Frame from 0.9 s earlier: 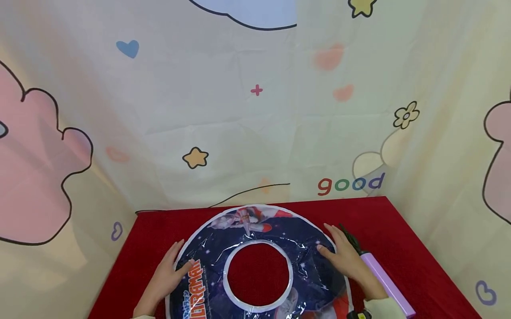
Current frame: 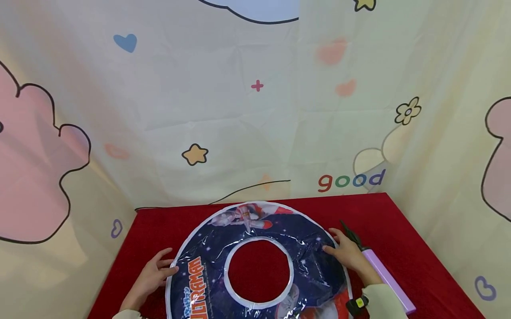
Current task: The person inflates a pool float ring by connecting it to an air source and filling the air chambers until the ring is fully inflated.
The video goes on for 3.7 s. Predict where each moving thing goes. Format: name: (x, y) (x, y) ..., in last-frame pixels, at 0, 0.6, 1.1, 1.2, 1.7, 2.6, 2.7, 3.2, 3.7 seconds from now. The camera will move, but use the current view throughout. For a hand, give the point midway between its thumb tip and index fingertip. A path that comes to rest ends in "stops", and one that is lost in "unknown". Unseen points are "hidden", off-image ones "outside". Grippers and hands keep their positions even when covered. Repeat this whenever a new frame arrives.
inflatable swim ring, printed blue and white: (259, 272) (257, 272) (257, 267) (259, 263) (258, 256) (255, 271) (255, 276) (255, 281) (255, 281)
right hand: (325, 233) (324, 232) (324, 225) (325, 222) (327, 218) (330, 224) (330, 226) (333, 226) (332, 233)

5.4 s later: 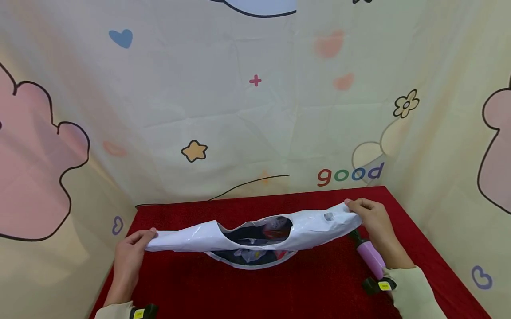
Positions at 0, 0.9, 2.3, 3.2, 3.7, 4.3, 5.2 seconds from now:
inflatable swim ring, printed blue and white: (252, 239) (259, 259) (257, 258) (219, 262) (211, 264) stops
left hand: (165, 224) (172, 225) (179, 261) (143, 270) (133, 258) (244, 245) (268, 255)
right hand: (343, 201) (340, 204) (334, 236) (301, 248) (297, 246) (290, 249) (276, 257)

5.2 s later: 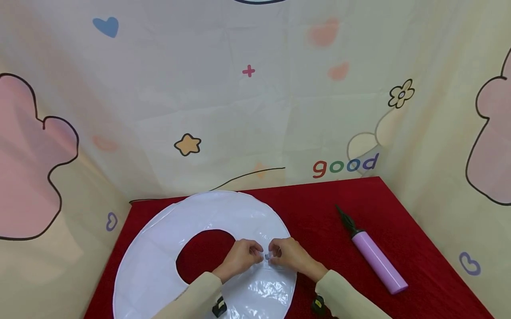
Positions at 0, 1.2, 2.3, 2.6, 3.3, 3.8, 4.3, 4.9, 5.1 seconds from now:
right hand: (272, 250) (274, 247) (277, 246) (276, 245) (275, 252) (274, 251) (275, 251) (277, 250) (284, 245)

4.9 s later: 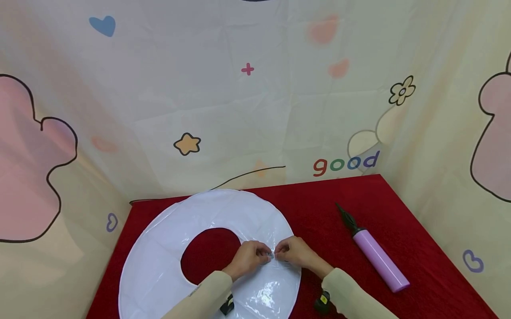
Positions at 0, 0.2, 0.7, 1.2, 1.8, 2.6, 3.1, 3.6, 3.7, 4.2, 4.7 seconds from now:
purple hand air pump: (374, 252) (374, 252) (374, 252) (374, 251) (373, 252) (363, 241) (345, 250) (335, 252) (335, 252) (332, 248) (325, 235)
right hand: (278, 249) (285, 244) (321, 231) (360, 228) (364, 240) (346, 234) (332, 246) (324, 247) (324, 247) (323, 246) (318, 234)

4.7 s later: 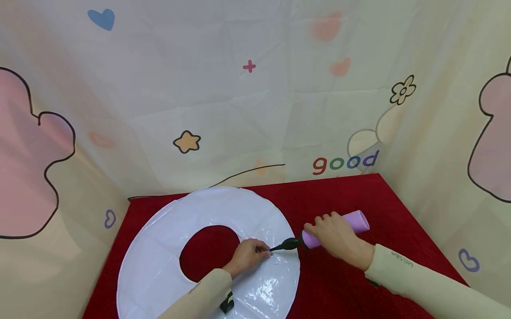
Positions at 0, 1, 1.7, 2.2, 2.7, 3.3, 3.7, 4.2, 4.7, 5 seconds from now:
purple hand air pump: (324, 234) (311, 222) (310, 222) (309, 223) (302, 220) stops
right hand: (317, 232) (308, 222) (309, 223) (306, 223) (300, 221) stops

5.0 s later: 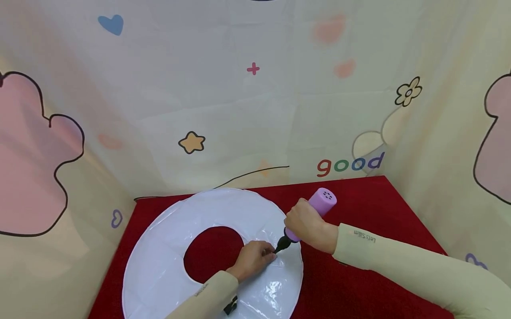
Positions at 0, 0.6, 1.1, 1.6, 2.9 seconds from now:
purple hand air pump: (304, 221) (311, 222) (322, 228) (332, 236) (363, 227)
left hand: (276, 248) (277, 247) (289, 235) (302, 239) (303, 241)
right hand: (303, 222) (313, 221) (321, 226) (327, 232) (357, 221)

